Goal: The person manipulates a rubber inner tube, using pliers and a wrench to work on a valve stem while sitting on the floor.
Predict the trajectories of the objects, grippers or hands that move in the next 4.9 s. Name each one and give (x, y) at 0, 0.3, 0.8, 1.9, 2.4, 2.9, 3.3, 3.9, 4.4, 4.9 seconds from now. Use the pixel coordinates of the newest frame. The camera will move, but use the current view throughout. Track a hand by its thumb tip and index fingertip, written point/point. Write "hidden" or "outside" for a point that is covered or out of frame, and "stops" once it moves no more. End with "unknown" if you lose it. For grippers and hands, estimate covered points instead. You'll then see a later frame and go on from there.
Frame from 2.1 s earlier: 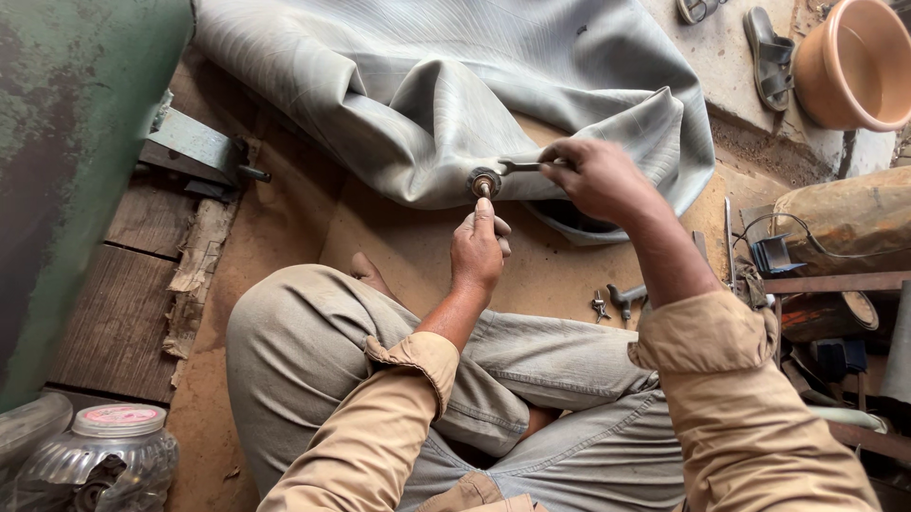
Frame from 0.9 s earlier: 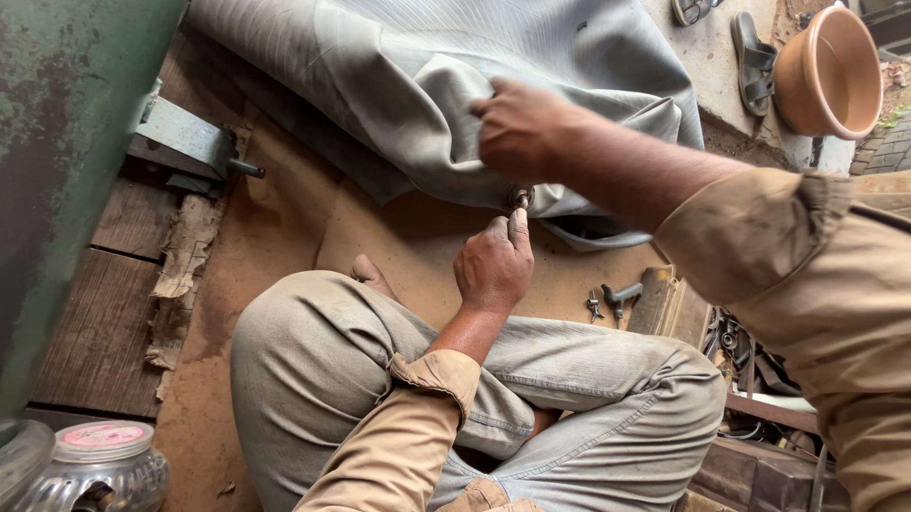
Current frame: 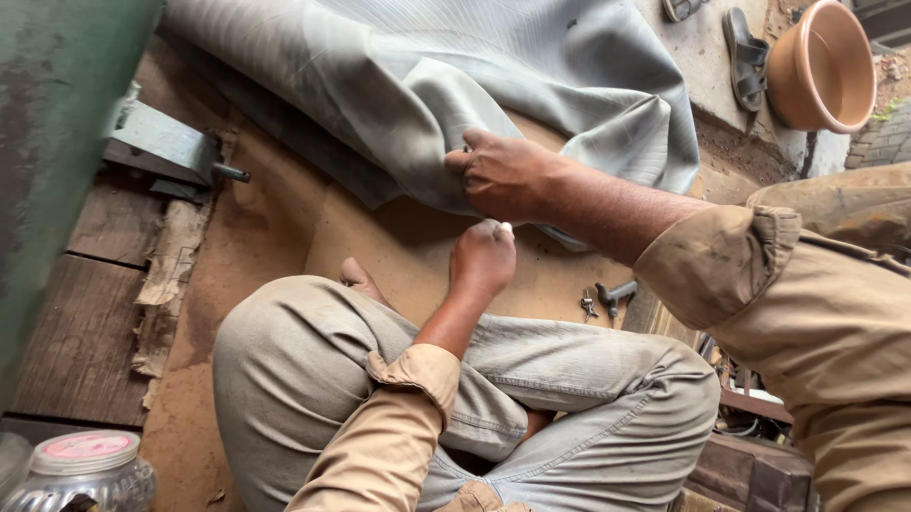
gray rubber inner tube: (448, 92) (446, 90) (448, 90) (449, 94) (454, 95) (455, 91) (418, 83) (471, 107) (488, 117) (485, 114)
small open-ended wrench: hidden hidden hidden hidden (539, 213) (516, 182) (528, 212) (543, 248) (532, 238) (518, 233)
left hand: (507, 221)/(508, 233) (507, 218)/(508, 243) (508, 219)/(508, 249) (506, 218)/(516, 239) (514, 224)/(511, 233) (503, 220)/(501, 228) (500, 213)/(505, 228) (488, 203)/(480, 213) (487, 194)/(475, 187) (486, 191)/(484, 193)
right hand: (496, 209)/(509, 195) (498, 208)/(507, 198) (508, 207)/(521, 184) (521, 189)/(533, 177) (559, 226)/(566, 222) (494, 177)/(536, 166) (443, 123)/(482, 131) (552, 252)/(546, 261) (539, 241)/(539, 254) (522, 234)/(521, 251)

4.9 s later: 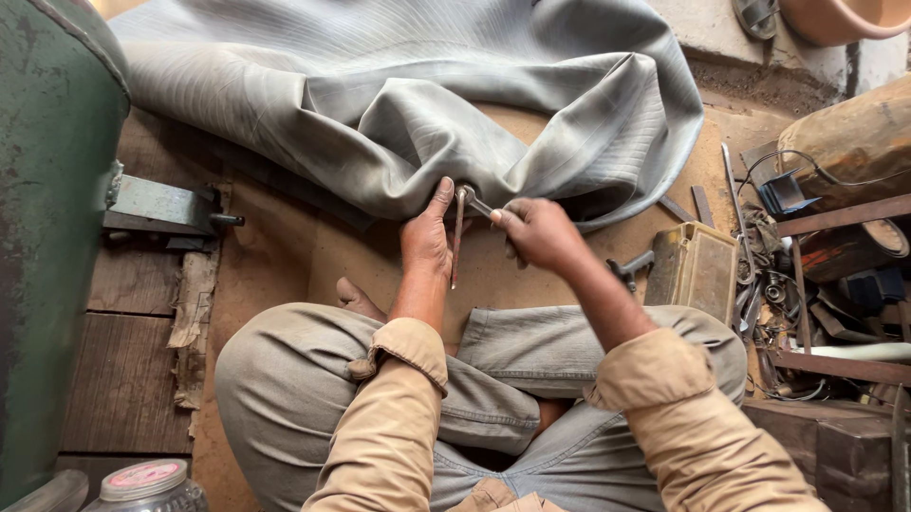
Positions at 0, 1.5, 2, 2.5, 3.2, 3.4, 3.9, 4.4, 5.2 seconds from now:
small open-ended wrench: (491, 213) (459, 217) hidden hidden (448, 241) (452, 243) (453, 229) (446, 237) (465, 212)
left hand: (447, 181)/(451, 182) (449, 202)/(454, 231) (454, 196)/(459, 225) (449, 193)/(455, 223) (437, 192)/(430, 206) (444, 203)/(423, 222) (442, 192)/(426, 221) (444, 193)/(427, 221) (447, 203)/(430, 223)
right hand: (494, 213)/(501, 230) (466, 211)/(476, 237) (467, 211)/(467, 237) (458, 219)/(445, 237) (452, 222)/(425, 236) (452, 223)/(431, 246) (453, 218)/(439, 246) (455, 207)/(437, 249) (472, 212)/(469, 231)

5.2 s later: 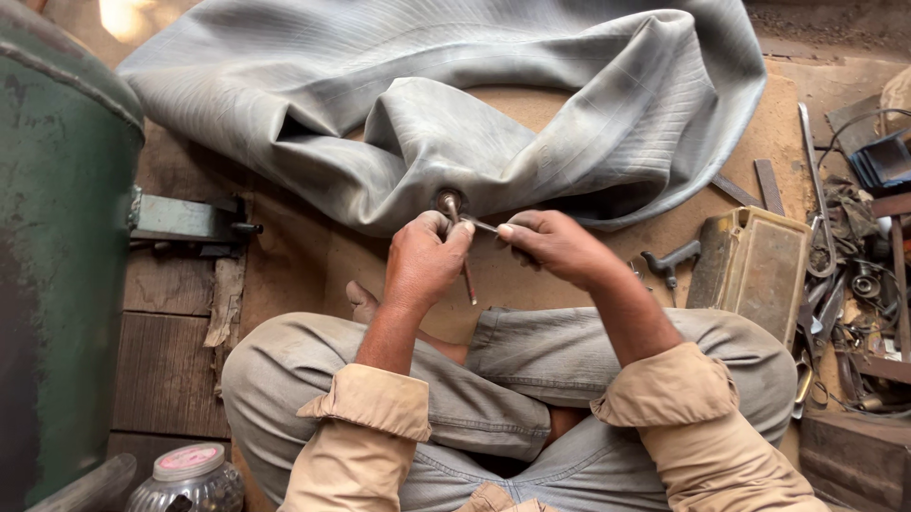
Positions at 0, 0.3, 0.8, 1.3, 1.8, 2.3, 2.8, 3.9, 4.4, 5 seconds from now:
gray rubber inner tube: (441, 111) (436, 109) (406, 115) (413, 115) (434, 111) (448, 105) (444, 103) stops
small open-ended wrench: (494, 229) (490, 221) (487, 211) (484, 245) (478, 246) (471, 241) (452, 234) (456, 236) (448, 226) (439, 222)
left hand: (467, 225)/(452, 246) (476, 223)/(468, 229) (476, 227)/(474, 227) (465, 221)/(467, 239) (464, 228)/(468, 235) (443, 211)/(481, 217) (428, 207)/(460, 221) (436, 207)/(474, 227) (434, 209)/(460, 235) (430, 211)/(459, 230)
right hand: (501, 229)/(499, 248) (502, 225)/(498, 234) (492, 220)/(490, 210) (490, 211)/(470, 235) (457, 276)/(473, 257) (459, 270)/(479, 244) (447, 265)/(457, 253) (457, 236)/(452, 262) (458, 234)/(454, 262) (453, 239)/(446, 257)

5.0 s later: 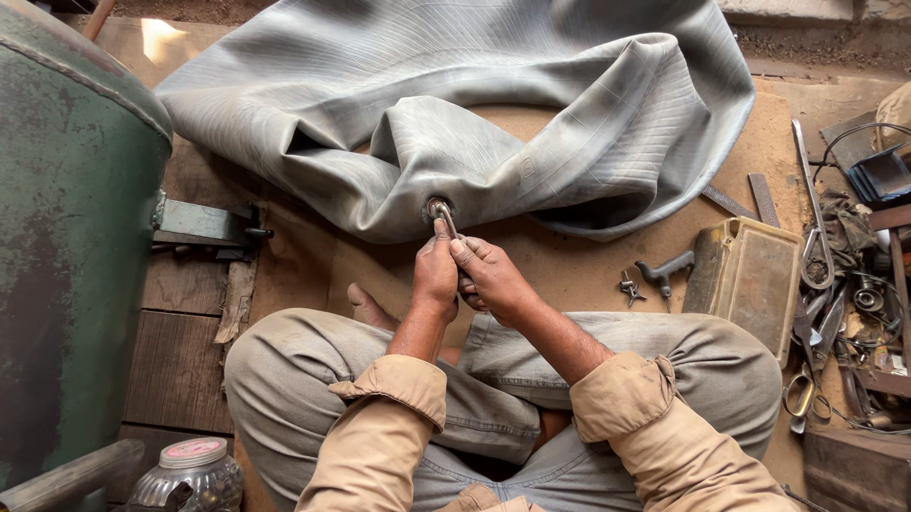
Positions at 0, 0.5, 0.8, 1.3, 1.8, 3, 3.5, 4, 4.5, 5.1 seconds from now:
small open-ended wrench: (446, 232) (446, 241) (445, 241) (446, 254) (445, 268) (433, 249) (430, 243) (432, 238) (428, 228) (429, 222)
left hand: (437, 221)/(463, 240) (434, 224)/(453, 249) (432, 226)/(455, 244) (431, 226)/(454, 247) (433, 225)/(449, 253) (420, 224)/(440, 258) (418, 221)/(433, 264) (424, 218)/(428, 264) (428, 214)/(416, 262) (432, 210)/(411, 257)
right hand: (455, 242)/(449, 259) (456, 246)/(451, 261) (444, 252)/(446, 265) (442, 258)/(449, 270) (445, 261)/(451, 272) (453, 236)/(441, 266) (451, 234)/(443, 273) (449, 237)/(448, 274) stops

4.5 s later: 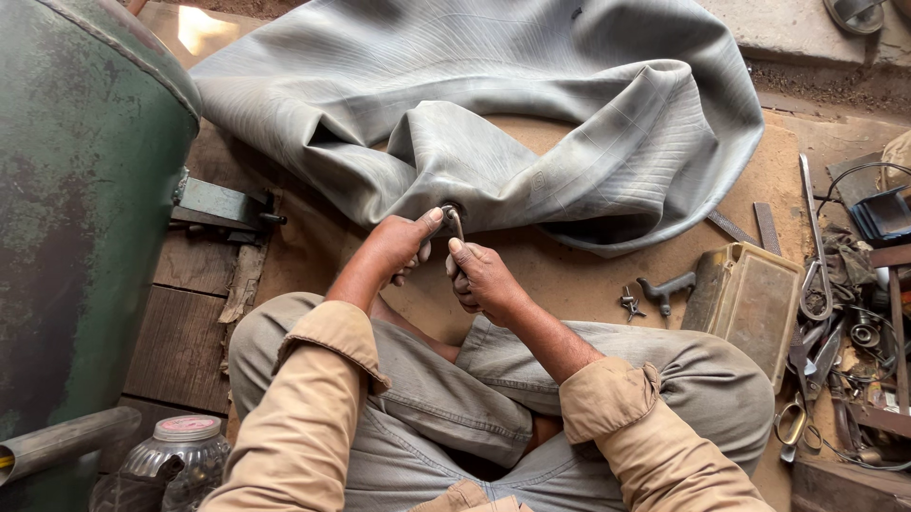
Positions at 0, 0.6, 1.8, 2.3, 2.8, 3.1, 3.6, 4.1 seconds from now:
gray rubber inner tube: (463, 128) (461, 127) (468, 131) (469, 122) (599, 117) stops
small open-ended wrench: (438, 223) (440, 218) (447, 205) (385, 195) (509, 223) (732, 192) (824, 253) outside
left hand: (440, 210)/(424, 256) (445, 206)/(419, 250) (457, 199)/(421, 234) (392, 189)/(411, 207) (515, 237)/(524, 223) (527, 234)/(517, 221) (548, 244)/(536, 229) (547, 245)/(539, 234)
right hand: (456, 240)/(454, 270) (456, 239)/(456, 268) (464, 232)/(461, 260) (457, 254)/(462, 239) (509, 247)/(501, 236) (705, 208)/(696, 202) (804, 262)/(799, 263) outside

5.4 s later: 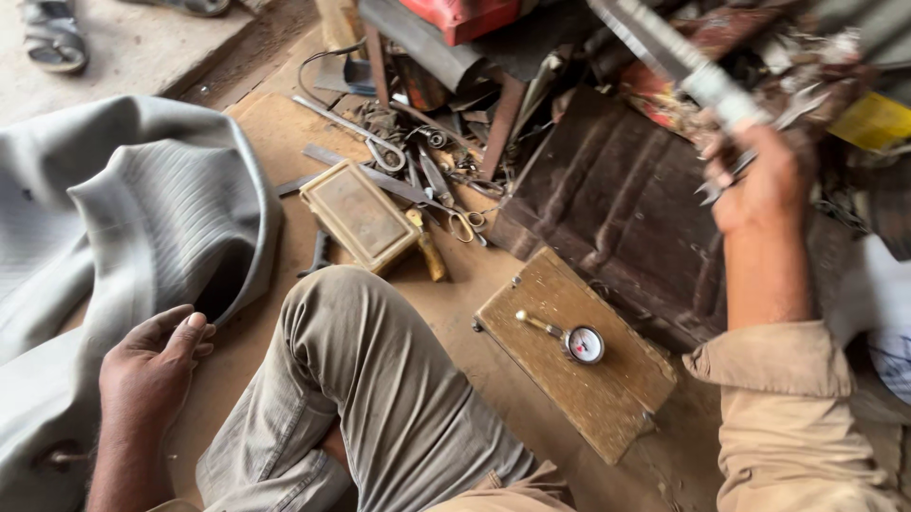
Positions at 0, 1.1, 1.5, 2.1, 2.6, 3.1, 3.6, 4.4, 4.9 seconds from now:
small open-ended wrench: (754, 154) (684, 20) outside (599, 232) (636, 337) (709, 247) hidden hidden hidden
brown ribbed metal toolbox lid: (641, 213) (641, 213) (641, 213) (641, 213) (641, 213) (715, 198) (505, 374) stops
round tire pressure gauge: (576, 341) (576, 341) (576, 341) (576, 341) (576, 341) (576, 341) (576, 341) (566, 348) (501, 356)
right hand: (746, 121)/(737, 102) outside outside (592, 206)/(585, 215) (651, 307)/(640, 314) (708, 238)/(701, 232) (597, 336)/(604, 307) (563, 343)/(564, 330) (504, 343)/(507, 337)

